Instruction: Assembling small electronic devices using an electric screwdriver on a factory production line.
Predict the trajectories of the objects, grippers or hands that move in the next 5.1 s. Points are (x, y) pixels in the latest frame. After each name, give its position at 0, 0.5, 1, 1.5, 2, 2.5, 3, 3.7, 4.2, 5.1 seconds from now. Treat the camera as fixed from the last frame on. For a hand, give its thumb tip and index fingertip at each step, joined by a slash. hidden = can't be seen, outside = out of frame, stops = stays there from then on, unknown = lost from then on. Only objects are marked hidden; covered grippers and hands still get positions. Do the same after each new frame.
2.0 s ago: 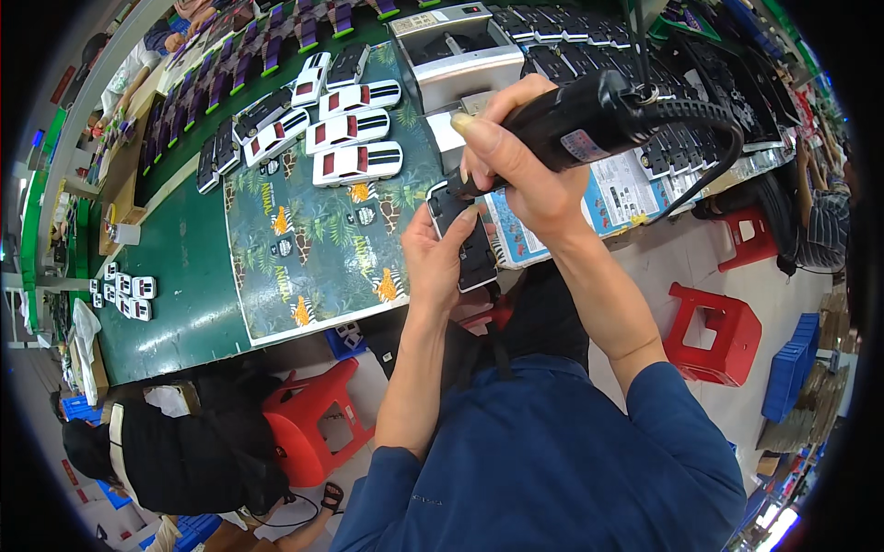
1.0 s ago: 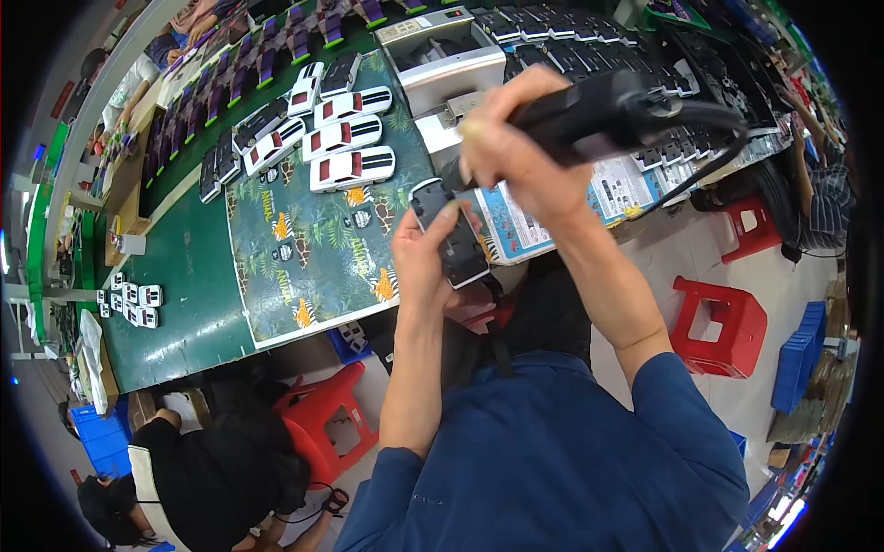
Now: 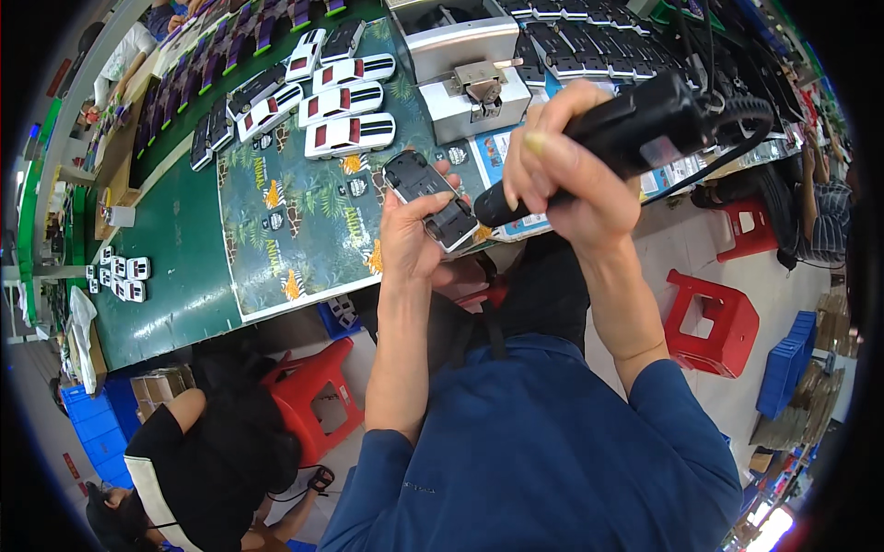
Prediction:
black electric screwdriver: (601, 145) (563, 186) (571, 187) (596, 201) (590, 195) (741, 251) (756, 247) (557, 32) (576, 45) (542, 111)
white toy car with black chassis: (431, 200) (431, 201) (428, 197) (303, 212) (149, 271) stops
white toy car with black chassis: hidden hidden hidden hidden hidden (643, 119) (638, 129) (458, 208) (461, 208) (463, 219)
left hand: (444, 198)/(417, 160) (441, 202)/(422, 167) (439, 195)/(421, 156) (358, 235)/(317, 184) (304, 262)/(250, 224) (612, 123)/(587, 96) (649, 138)/(620, 105) (466, 186)/(467, 181) (471, 185)/(471, 176) (482, 196)/(472, 180)
right hand: (538, 139)/(540, 138) (463, 211)/(499, 198) (480, 208)/(512, 199) (605, 201)/(597, 180) (597, 190)/(594, 176) (728, 264)/(728, 239) (748, 256)/(743, 236) (479, 20)/(494, 19) (507, 30)/(512, 30) (431, 139)/(470, 129)

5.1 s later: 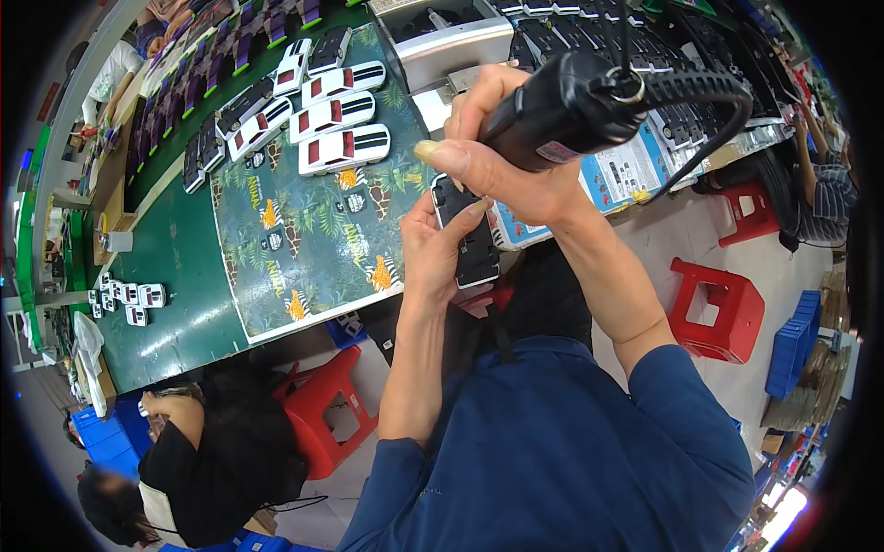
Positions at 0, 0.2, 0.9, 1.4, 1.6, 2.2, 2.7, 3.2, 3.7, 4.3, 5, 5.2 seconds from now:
black electric screwdriver: (546, 121) (558, 126) (611, 24) (514, 5) (550, 48) (592, 194) (588, 198) (599, 227) (619, 208) (600, 208) (734, 231) (757, 244)
white toy car with black chassis: (466, 230) (466, 231) (449, 224) (442, 221) (437, 224) (442, 220) (439, 218) (418, 229) (195, 279) (139, 296) stops
left hand: (483, 206)/(472, 188) (485, 204)/(475, 188) (458, 222)/(441, 178) (449, 217)/(427, 172) (449, 217)/(427, 178) (454, 209)/(432, 175) (446, 204)/(433, 177) (437, 187)/(438, 171) (256, 282)/(217, 246) (177, 285)/(157, 281) (575, 151)/(558, 130) (645, 115)/(607, 93)
right hand: (429, 157)/(470, 144) (434, 156)/(475, 144) outside (431, 17)/(455, 27) (470, 44)/(485, 62) (519, 209)/(532, 200) (492, 232)/(525, 214) (569, 255)/(573, 224) (641, 201)/(625, 186) (604, 190)/(598, 184) (717, 240)/(716, 220) (732, 257)/(735, 238)

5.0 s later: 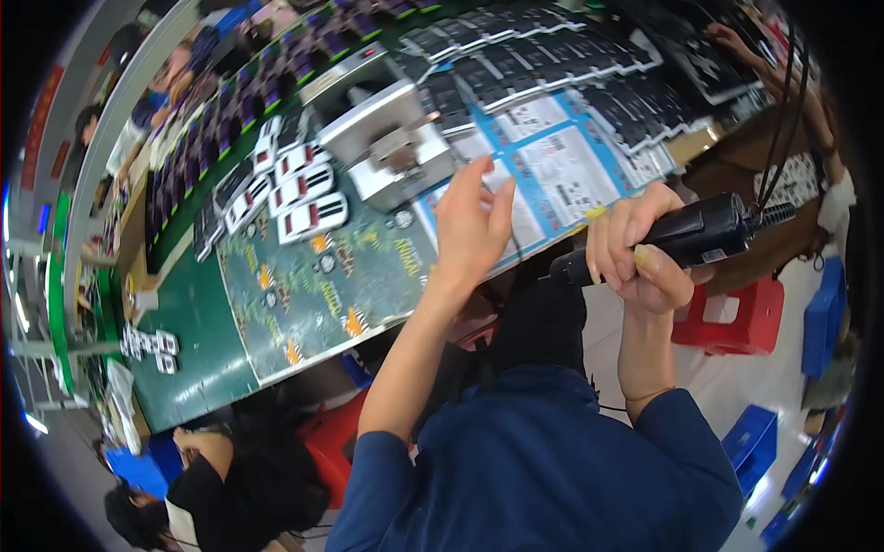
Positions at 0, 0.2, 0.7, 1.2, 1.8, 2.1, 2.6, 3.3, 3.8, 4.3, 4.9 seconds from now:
black electric screwdriver: (663, 241) (707, 245) (721, 245) (478, 110) (373, 93) (417, 167) (413, 187) (433, 192) (426, 87) (445, 163) (455, 243)
white toy car with black chassis: (612, 117) (612, 117) (588, 130) (398, 276) (399, 274) (403, 277) (402, 284) (405, 284) (384, 276) (380, 275) (376, 273)
left hand: (511, 186)/(494, 168) (594, 124)/(554, 111) (600, 133)/(577, 120) (388, 256)/(399, 247) (404, 250)/(412, 244) (407, 250)/(416, 242) (412, 255)/(412, 238) (409, 257)/(412, 241) (403, 272)/(380, 239) (401, 268)/(379, 239) (398, 265)/(385, 239)
right hand: (638, 257)/(640, 234) (668, 270)/(677, 245) (703, 260)/(696, 233) (394, 106)/(409, 101) (318, 118)/(335, 117) (361, 169)/(368, 167) (330, 236)/(364, 227) (346, 236)/(373, 223) (344, 98)/(371, 102) (375, 174)/(397, 178) (376, 276)/(402, 266)

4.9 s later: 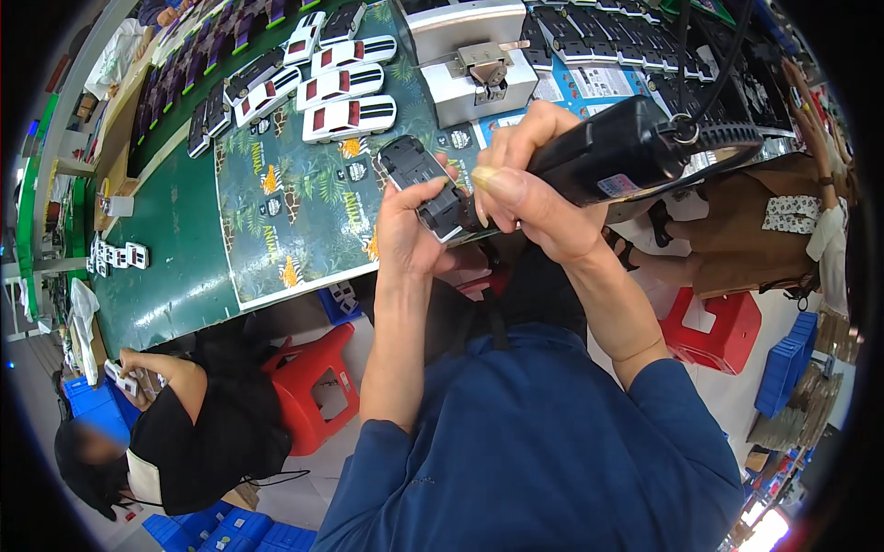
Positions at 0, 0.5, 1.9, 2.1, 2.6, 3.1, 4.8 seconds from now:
black electric screwdriver: (587, 161) (571, 161) (585, 188) (640, 204) (759, 264) (777, 263) (594, 72)
white toy car with black chassis: (425, 188) (426, 186) (138, 300) hidden hidden hidden hidden
white toy car with black chassis: hidden hidden hidden hidden (670, 107) (655, 131) (479, 205)
left hand: (441, 187)/(428, 158) (436, 176)/(430, 156) (205, 276)/(166, 273) (255, 240)/(229, 231) (659, 107)/(625, 81) (669, 129)/(651, 110) (484, 178)/(483, 163)
right hand: (480, 175)/(509, 173) (459, 193)/(500, 177) (613, 172)/(600, 158) (646, 202)/(640, 187) (741, 277)/(740, 246) (760, 270)/(758, 243) (508, 57)/(515, 59)

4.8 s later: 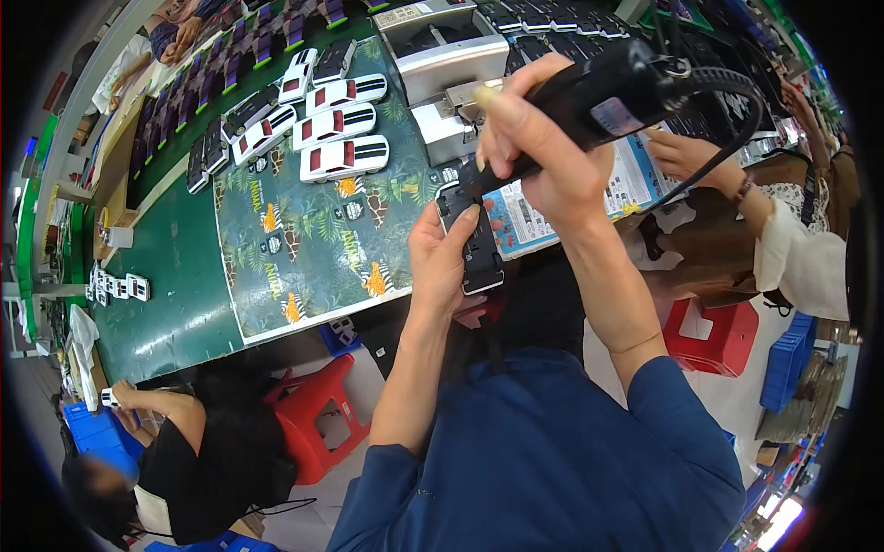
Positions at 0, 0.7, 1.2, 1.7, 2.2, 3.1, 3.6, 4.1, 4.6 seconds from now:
black electric screwdriver: (573, 113) (558, 145) (600, 124) (530, 43) (610, 179) (555, 213) (569, 237) (630, 201) (593, 187)
white toy car with black chassis: (471, 237) (471, 241) (463, 241) (441, 234) (432, 237) (429, 236) (445, 239) (310, 284) (167, 328)
left hand: (475, 212)/(474, 196) (480, 216)/(477, 199) (458, 215)/(450, 194) (452, 233)/(429, 190) (450, 227)/(422, 187) (437, 217)/(428, 192) (433, 217)/(431, 198) (341, 217)/(362, 185) (243, 315)/(196, 271)
right hand: (493, 104)/(500, 105) (447, 160)/(481, 158) (527, 108)/(531, 110) (443, 34)/(469, 47) (549, 183)/(550, 178) (450, 268)/(488, 244) (469, 284)/(499, 261) (632, 197)/(621, 176) (604, 160)/(600, 165)

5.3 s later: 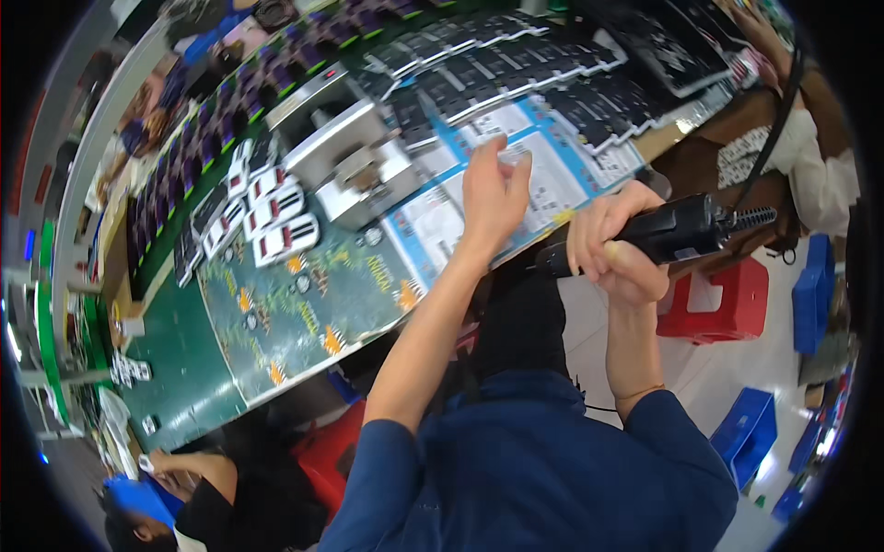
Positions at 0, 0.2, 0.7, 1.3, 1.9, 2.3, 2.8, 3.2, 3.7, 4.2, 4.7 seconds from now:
black electric screwdriver: (642, 237) (693, 229) (676, 219) (357, 129) (384, 170) (381, 208) (383, 232) (395, 230) (357, 118) (370, 200) (392, 260)
white toy car with black chassis: (577, 117) (592, 115) (496, 212) (309, 330) (309, 331) (305, 334) (297, 330) (306, 334) (307, 318) (301, 318) (299, 317)
left hand: (527, 162)/(505, 146) (572, 110)/(531, 107) (459, 180)/(461, 176) (361, 274)/(372, 266) (387, 272)/(385, 258) (391, 277)/(386, 258) (392, 277)/(386, 261) (395, 279)/(386, 261) (368, 288)/(346, 258) (357, 273)/(345, 258) (362, 272)/(348, 254)
right hand: (603, 248)/(614, 230) (647, 252)/(657, 230) (667, 218)/(665, 204) (296, 147)/(309, 140) (332, 168)/(337, 166) (315, 234)/(333, 225) (314, 272)/(338, 254) (324, 263)/(347, 249) (291, 140)/(316, 142) (312, 217)/(335, 216) (334, 294)/(355, 280)

